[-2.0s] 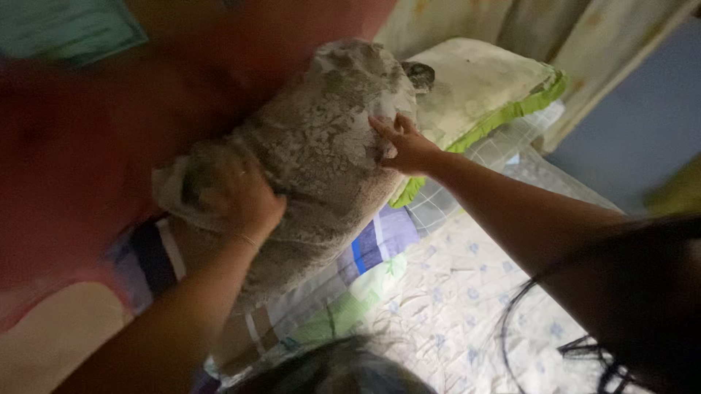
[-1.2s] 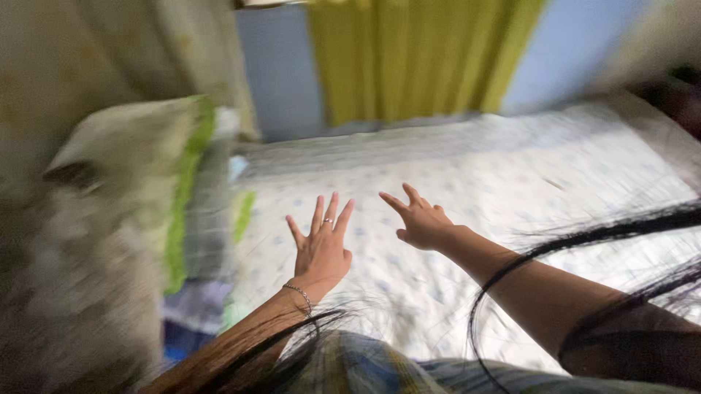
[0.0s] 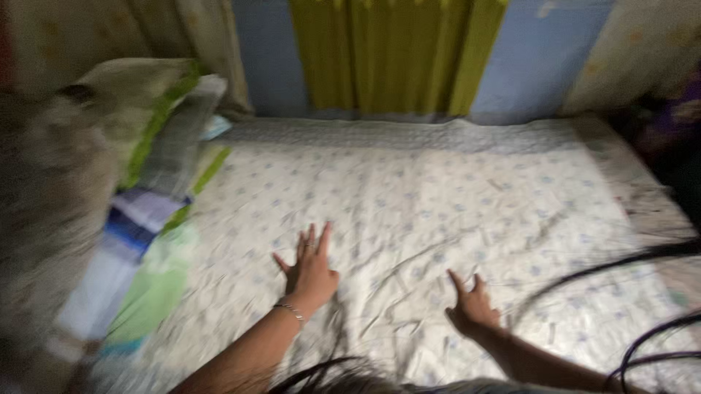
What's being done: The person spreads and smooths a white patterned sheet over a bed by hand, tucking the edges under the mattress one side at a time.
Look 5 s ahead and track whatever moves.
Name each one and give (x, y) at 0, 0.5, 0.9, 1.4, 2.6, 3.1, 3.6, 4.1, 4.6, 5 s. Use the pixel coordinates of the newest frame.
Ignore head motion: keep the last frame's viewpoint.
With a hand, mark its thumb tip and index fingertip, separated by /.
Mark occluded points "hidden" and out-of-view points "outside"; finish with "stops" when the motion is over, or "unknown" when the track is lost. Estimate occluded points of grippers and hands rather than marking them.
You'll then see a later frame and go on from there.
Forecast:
white sheet with blue floral pattern: (389, 241) (389, 241) (389, 241) (389, 241) (389, 241) (389, 241) (389, 241) (389, 241) (585, 300) (608, 318)
left hand: (334, 273)/(327, 222) (283, 348)/(286, 290) (271, 367)/(284, 308) outside/(314, 332) outside/(491, 361) outside/(517, 367) outside/(556, 359) outside/(603, 337) outside/(602, 393) outside/(569, 388)
right hand: (446, 311)/(449, 270) (398, 351)/(410, 300) outside/(402, 377) outside outside outside outside outside outside outside

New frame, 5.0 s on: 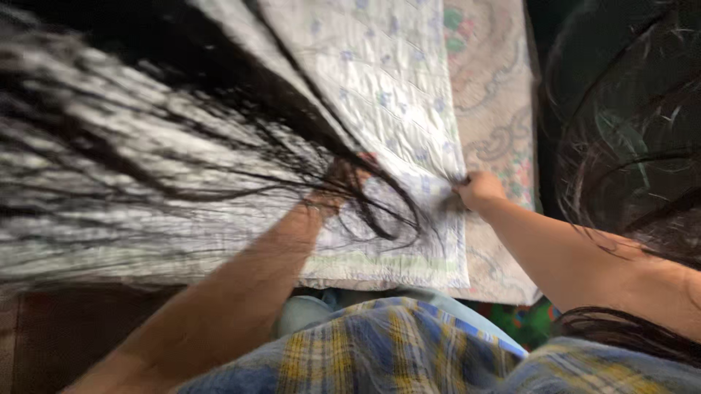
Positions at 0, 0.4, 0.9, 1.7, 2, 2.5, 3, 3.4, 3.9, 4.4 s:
white sheet with blue floral pattern: (340, 77) (275, 38) outside stops
left hand: (378, 172)/(370, 160) (290, 147)/(298, 129) (84, 172)/(108, 143) (37, 147)/outside (77, 159)/(68, 79) (177, 101)/(170, 34) outside outside outside outside
right hand: (454, 186)/(463, 186) (469, 195)/(474, 199) (454, 224)/(452, 224) (426, 199)/(424, 188) (395, 202)/(392, 190) (400, 187)/(399, 180) (309, 55)/outside outside outside (433, 11)/outside

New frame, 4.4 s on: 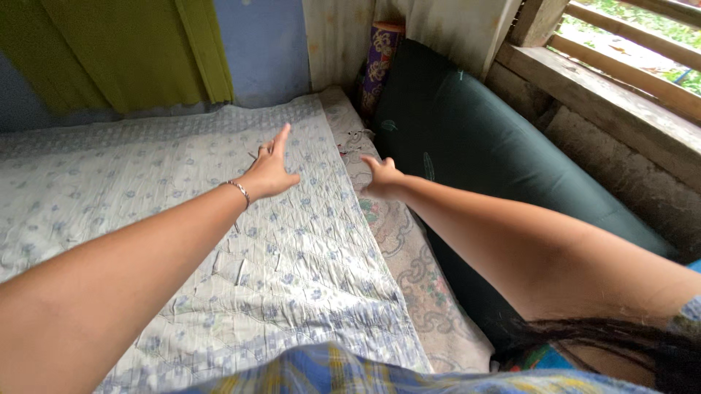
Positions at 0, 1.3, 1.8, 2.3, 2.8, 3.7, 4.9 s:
white sheet with blue floral pattern: (175, 235) (175, 235) (175, 235) (175, 235) (304, 192) (313, 184) (309, 233)
left hand: (299, 180)/(285, 122) (338, 207)/(326, 175) (368, 227)/(359, 201) (378, 238)/(369, 219) (387, 240)/(380, 222) (382, 238)/(379, 218) (434, 331)/(430, 335)
right hand: (361, 194)/(360, 154) (402, 230)/(400, 234) (425, 268)/(423, 271) (424, 264)/(428, 259) (421, 254)/(423, 261) (421, 219)/(425, 222) (430, 297)/(436, 295)

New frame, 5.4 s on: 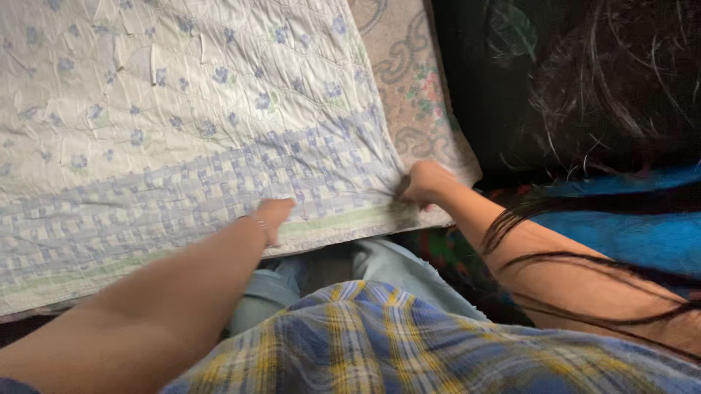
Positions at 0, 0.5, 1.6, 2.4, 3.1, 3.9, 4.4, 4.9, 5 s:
white sheet with blue floral pattern: (153, 77) (136, 87) (90, 35) outside outside stops
left hand: (299, 225)/(289, 205) (227, 232)/(235, 242) (213, 218)/(200, 216) (188, 91)/(186, 89) (124, 147)/(96, 132) outside outside outside outside
right hand: (401, 200)/(413, 198) (395, 202)/(407, 198) (373, 75)/(374, 77) outside (285, 46)/(298, 12) (21, 65)/outside outside outside outside

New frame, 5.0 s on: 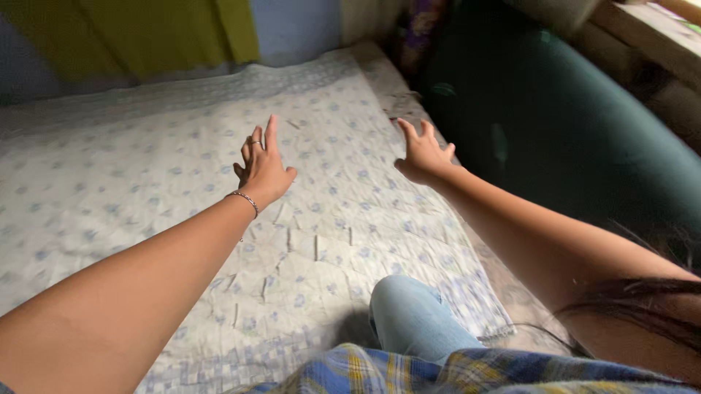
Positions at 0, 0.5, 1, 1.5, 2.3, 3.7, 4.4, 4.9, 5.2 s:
left hand: (291, 171)/(269, 116) (317, 172)/(306, 120) (363, 154)/(345, 109) (352, 158)/(336, 112) (273, 130)/(270, 90) (324, 47)/(318, 14) (336, 70)/(333, 52) (341, 79)/(338, 63) (339, 81)/(339, 67)
right hand: (398, 166)/(400, 119) (396, 146)/(389, 108) (446, 151)/(444, 117) (450, 138)/(445, 104) (391, 107)/(377, 69) (396, 73)/(396, 61) (401, 135)/(408, 137) (394, 120)/(402, 113) (387, 122)/(392, 116)

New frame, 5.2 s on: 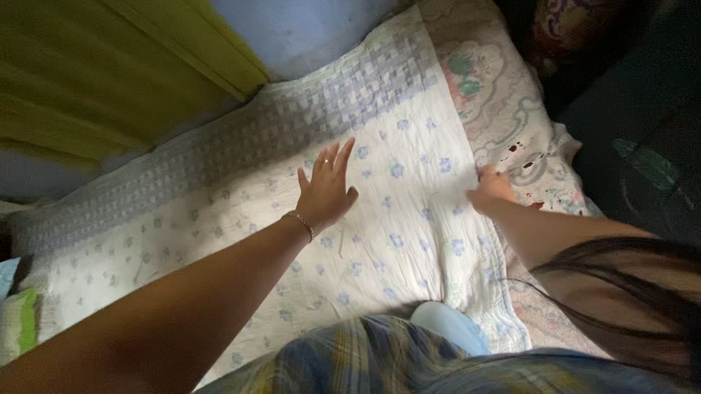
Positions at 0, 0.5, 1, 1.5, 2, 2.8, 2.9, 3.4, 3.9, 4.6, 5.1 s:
white sheet with blue floral pattern: (285, 279) (285, 266) (280, 260) (283, 243) (299, 195) (299, 195) (299, 195) (299, 195) (299, 195) (250, 107) (240, 100)
left hand: (353, 192)/(352, 141) (336, 171)/(326, 122) (338, 176)/(330, 128) (319, 173)/(304, 123) (274, 175)/(242, 106) (98, 139)/(42, 58) (92, 124)/(33, 47) (178, 14)/outside outside outside outside
right hand: (467, 193)/(484, 166) (496, 164)/(505, 153) (457, 133)/(471, 137) (485, 82)/(490, 78) (436, 111)/(447, 82) (375, 132)/(388, 111) (365, 110)/(376, 99) outside outside outside outside

